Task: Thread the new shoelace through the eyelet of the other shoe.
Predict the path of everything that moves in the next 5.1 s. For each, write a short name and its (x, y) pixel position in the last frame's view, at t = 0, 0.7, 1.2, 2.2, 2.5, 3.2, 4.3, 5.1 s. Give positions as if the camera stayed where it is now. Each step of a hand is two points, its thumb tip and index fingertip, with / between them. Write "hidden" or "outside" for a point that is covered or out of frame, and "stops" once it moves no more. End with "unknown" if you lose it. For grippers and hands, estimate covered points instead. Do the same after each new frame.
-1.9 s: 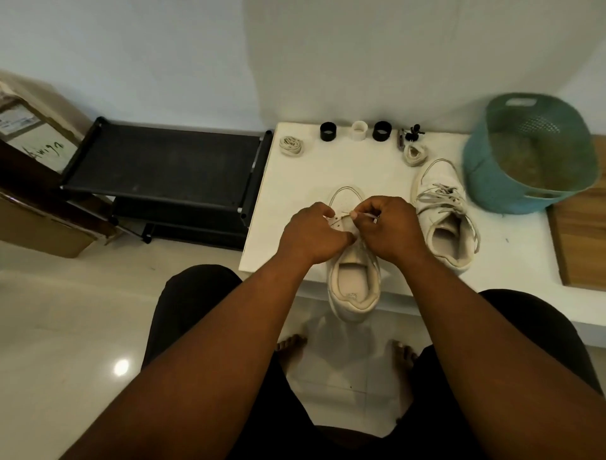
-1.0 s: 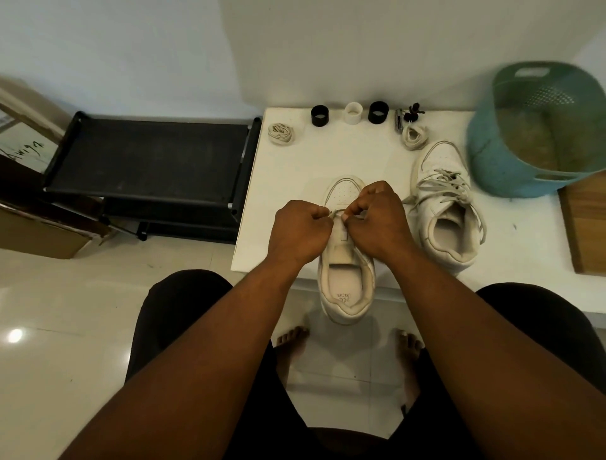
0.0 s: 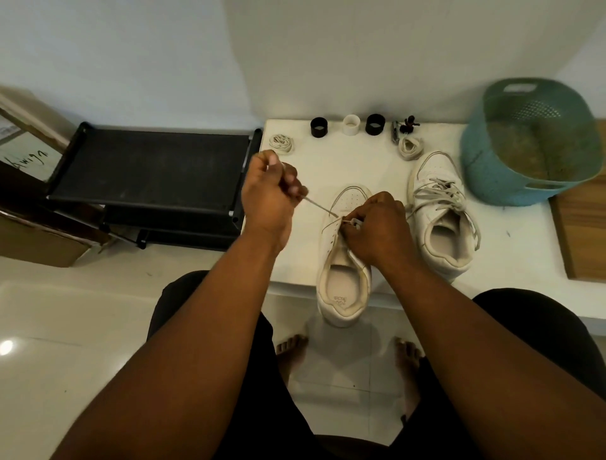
off-white shoelace: (324, 209) (342, 213) (310, 194) (309, 213) (324, 208) (374, 226) (318, 204) (336, 208)
left hand: (279, 165)/(284, 165) (295, 183)/(305, 190) (289, 156)/(297, 162) (307, 165)/(296, 165) (314, 187)/(316, 203) (362, 206)/(366, 178) (298, 174)/(296, 165) (332, 200)/(331, 208)
right hand: (345, 222)/(348, 221) (364, 186)/(372, 204) (330, 224)/(345, 206) (348, 215)/(354, 206) (352, 215)/(354, 206) (360, 187)/(360, 173) (358, 191)/(355, 194) (338, 224)/(349, 202)

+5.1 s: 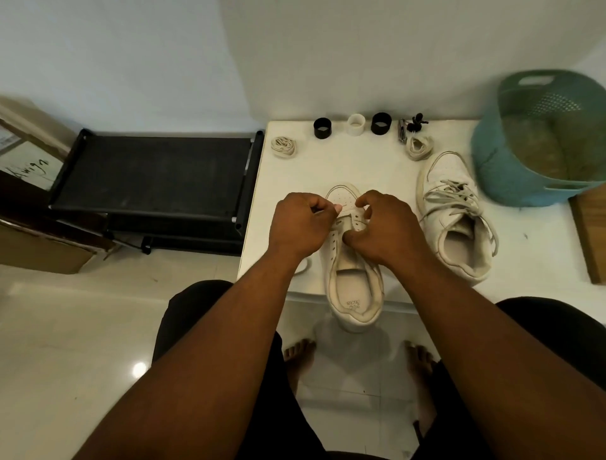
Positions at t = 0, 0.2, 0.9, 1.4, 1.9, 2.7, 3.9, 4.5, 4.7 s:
off-white shoelace: (342, 214) (345, 216) (285, 237) (283, 232) (346, 217) (365, 210) (361, 215) (362, 214) (369, 204)
left hand: (338, 205)/(337, 214) (342, 214)/(343, 220) (347, 216)/(349, 217) (350, 214)/(354, 216) (353, 225)/(349, 207) (357, 225)/(349, 200) (357, 225)/(347, 201) (351, 224)/(334, 183) (348, 225)/(333, 184)
right hand: (344, 231)/(356, 207) (356, 218)/(361, 221) (356, 217)/(355, 220) (362, 209)/(358, 213) (372, 207)/(366, 212) (393, 187)/(385, 190) (378, 205)/(375, 185) (385, 203)/(381, 202) (392, 196)/(391, 183)

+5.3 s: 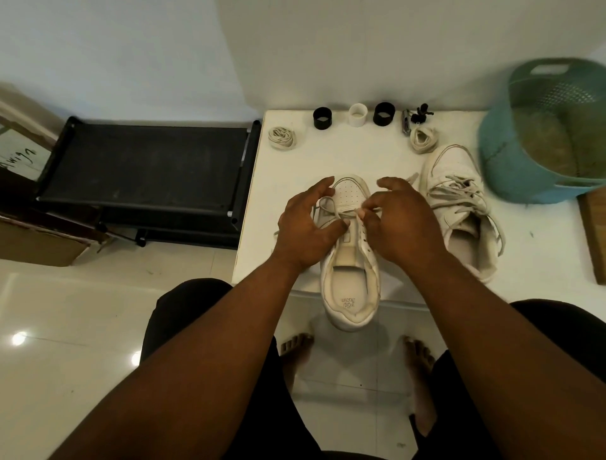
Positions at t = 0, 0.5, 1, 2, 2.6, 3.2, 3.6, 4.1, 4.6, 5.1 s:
white sneaker: (349, 253) (349, 253) (350, 253) (348, 267) (348, 267) (348, 267) (348, 267) (351, 259) (347, 278) (347, 278)
off-white shoelace: (352, 213) (369, 203) (371, 195) (392, 226) (466, 329) (399, 278) (366, 204) (368, 203) (384, 207) (485, 117)
left hand: (347, 219)/(331, 181) (348, 215)/(333, 184) (323, 218)/(328, 188) (307, 51)/(318, 95) unknown
right hand: (363, 210)/(366, 206) (392, 190)/(393, 192) (402, 167)/(397, 173) (560, 40)/(519, 30) unknown

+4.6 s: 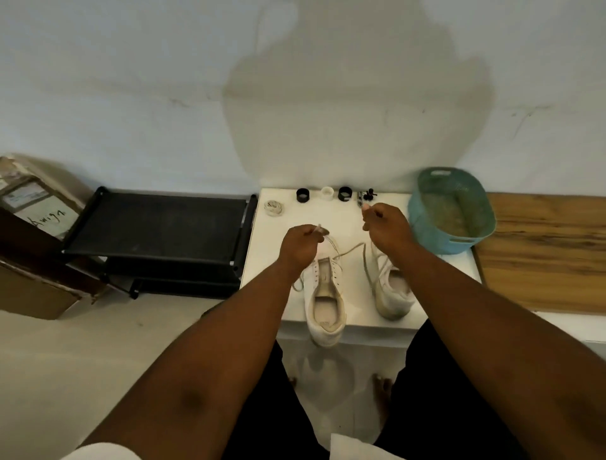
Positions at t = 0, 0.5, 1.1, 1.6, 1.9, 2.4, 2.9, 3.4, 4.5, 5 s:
off-white shoelace: (345, 253) (361, 214) (351, 147) (339, 142) (341, 151) (339, 165) (321, 253) (317, 247) (317, 262) (315, 263)
left hand: (320, 230)/(327, 235) outside outside outside outside outside (278, 186)/(245, 172) (333, 273)/(315, 265) (306, 266)/(313, 272) (309, 267)/(311, 271)
right hand: (366, 202)/(366, 224) outside outside outside outside outside (360, 183)/(359, 190) (329, 250)/(330, 256) (318, 266)/(317, 267) (316, 268)/(313, 270)

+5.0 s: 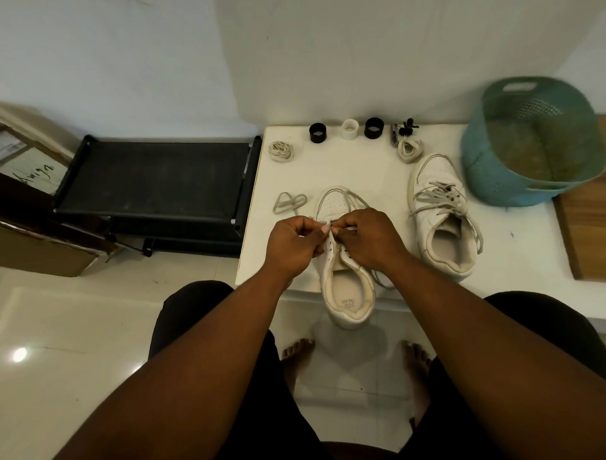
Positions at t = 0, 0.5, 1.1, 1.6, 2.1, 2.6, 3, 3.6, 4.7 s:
off-white shoelace: (331, 222) (313, 231) (322, 224) (324, 220) (294, 212) (296, 224) (305, 228) (316, 223) (333, 229)
left hand: (323, 227)/(326, 232) (291, 187)/(290, 196) (288, 189)/(297, 203) (297, 187)/(311, 200) (212, 151)/(226, 167) (270, 201)/(271, 215) (295, 197)/(299, 208) (310, 202)/(313, 213) (341, 188)/(352, 188)
right hand: (332, 229)/(329, 231) (338, 249)/(365, 201) (343, 241)/(378, 196) (343, 243)/(387, 187) (342, 244)/(382, 190) (344, 239)/(377, 193) (315, 227)/(319, 210) (324, 205)/(323, 200) (324, 218)/(327, 214)

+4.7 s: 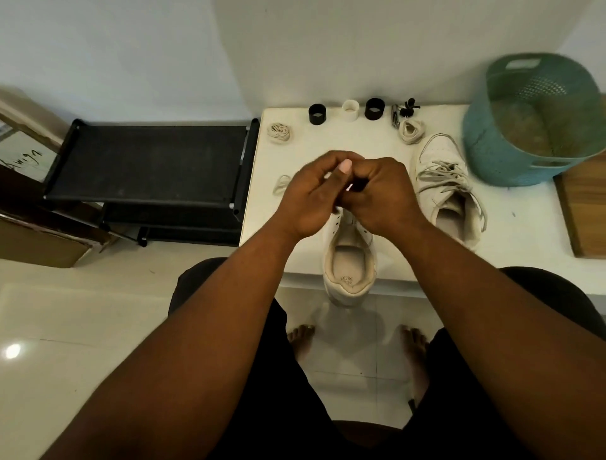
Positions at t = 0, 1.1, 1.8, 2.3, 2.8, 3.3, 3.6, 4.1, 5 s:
off-white shoelace: (337, 207) (312, 187) (311, 188) (312, 187) (315, 186) (364, 204) (350, 204) (349, 203) (358, 203)
left hand: (345, 164)/(356, 164) (361, 199)/(342, 218) (361, 201)/(350, 229) (357, 202)/(353, 221) (358, 202)/(344, 224) (356, 224)/(346, 188) (358, 223)/(340, 182) (358, 222)/(331, 176) (353, 219)/(321, 175)
right hand: (328, 195)/(331, 191) (380, 213)/(378, 201) (373, 216)/(370, 204) (375, 216)/(370, 205) (373, 207)/(367, 209) (411, 167)/(406, 167) (372, 208)/(376, 215) (375, 189)/(378, 187) (374, 162)/(382, 180)

